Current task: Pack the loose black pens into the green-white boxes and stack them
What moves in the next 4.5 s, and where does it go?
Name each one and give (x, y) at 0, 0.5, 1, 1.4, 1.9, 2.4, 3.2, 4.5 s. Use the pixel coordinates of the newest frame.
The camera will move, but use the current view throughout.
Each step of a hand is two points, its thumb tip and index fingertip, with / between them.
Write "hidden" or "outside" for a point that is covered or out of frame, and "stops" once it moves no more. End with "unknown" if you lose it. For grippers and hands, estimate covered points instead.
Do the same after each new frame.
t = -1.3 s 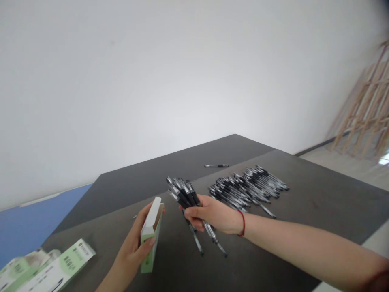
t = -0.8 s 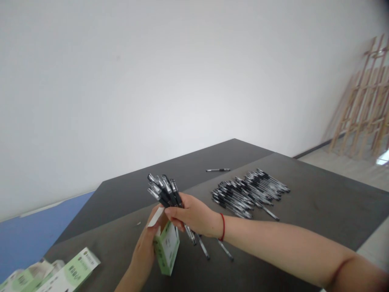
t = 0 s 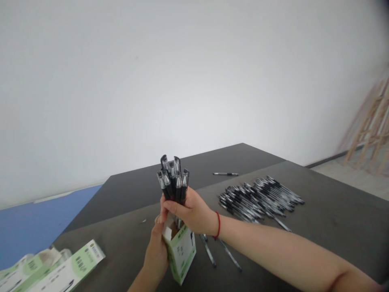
green-white pen box: (182, 252) (180, 251) (179, 243) (178, 237) (183, 236) (183, 237) (185, 237) (185, 243)
large bunch of black pens: (175, 187) (171, 194) (173, 206) (178, 198) (187, 201) (190, 196) (192, 191) (182, 204)
left hand: (165, 210)/(176, 202) (163, 210)/(172, 210) unknown
right hand: (162, 204)/(164, 210) (157, 214)/(161, 224) (163, 221)/(161, 226) (164, 212)/(171, 213) (172, 209)/(173, 211) (174, 204)/(175, 210) (177, 200)/(176, 207) (175, 207)/(179, 209)

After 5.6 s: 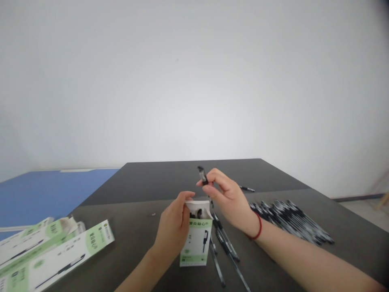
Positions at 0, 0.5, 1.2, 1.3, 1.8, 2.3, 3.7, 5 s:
green-white pen box: (196, 238) (194, 241) (180, 236) (181, 237) (182, 238) (184, 242) (184, 240) (190, 247)
large bunch of black pens: (201, 204) (195, 220) (174, 221) (175, 222) (177, 222) hidden hidden hidden
pair of black pens: (227, 242) (227, 242) (227, 241) (227, 232) (224, 188) (189, 202) hidden hidden
small bunch of black pens: (224, 261) (224, 261) (224, 261) (224, 261) (224, 261) (224, 261) (216, 247) (180, 209)
left hand: (185, 206)/(194, 198) (183, 208)/(189, 201) (168, 207)/(170, 200) (168, 207)/(170, 200) (172, 206)/(174, 202) (176, 207)/(179, 205) (174, 209)/(176, 204) (180, 213)/(185, 214)
right hand: (203, 188)/(199, 189) (202, 214)/(202, 211) (213, 223)/(218, 217) unknown

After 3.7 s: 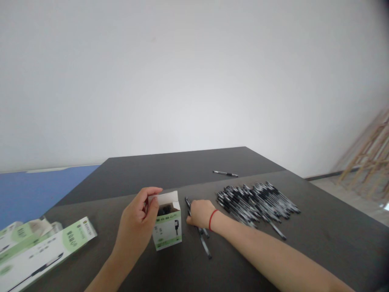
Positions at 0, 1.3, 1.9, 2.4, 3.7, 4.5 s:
green-white pen box: (167, 226) (173, 232) (172, 229) stops
small bunch of black pens: (200, 229) (159, 195) (173, 190) (163, 190) (162, 201) hidden
left hand: (156, 199)/(159, 194) (162, 202)/(167, 203) (160, 200)/(168, 195) (163, 204)/(162, 185) (166, 197)/(172, 197) (165, 210)/(174, 203)
right hand: (187, 215)/(191, 210) (160, 208)/(158, 200) (166, 198)/(164, 193) (163, 201)/(166, 193) (167, 196)/(166, 190) (180, 205)/(173, 200)

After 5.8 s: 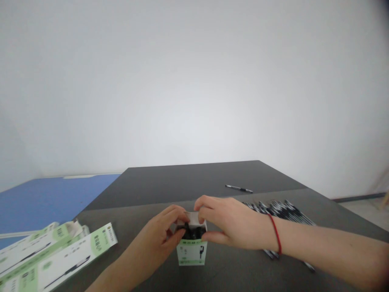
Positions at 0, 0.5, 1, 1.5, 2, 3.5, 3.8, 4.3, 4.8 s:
green-white pen box: (192, 246) (194, 244) (193, 242) (194, 241) (194, 240) (195, 237) (195, 238) (200, 247) (203, 252)
left hand: (179, 230)/(188, 226) (190, 229)/(192, 234) (185, 224)/(189, 231) (189, 224)/(197, 229) (188, 222)/(191, 226) (179, 240)/(188, 233) (185, 239)/(196, 237) (189, 241)/(190, 245) (187, 245)/(203, 247)
right hand: (203, 239)/(203, 228) (208, 236)/(200, 232) (200, 229)/(202, 232) (206, 227)/(195, 213) (205, 229)/(194, 214) (207, 244)/(195, 224) (203, 247)/(194, 224) (210, 252)/(199, 229) (214, 261)/(201, 236)

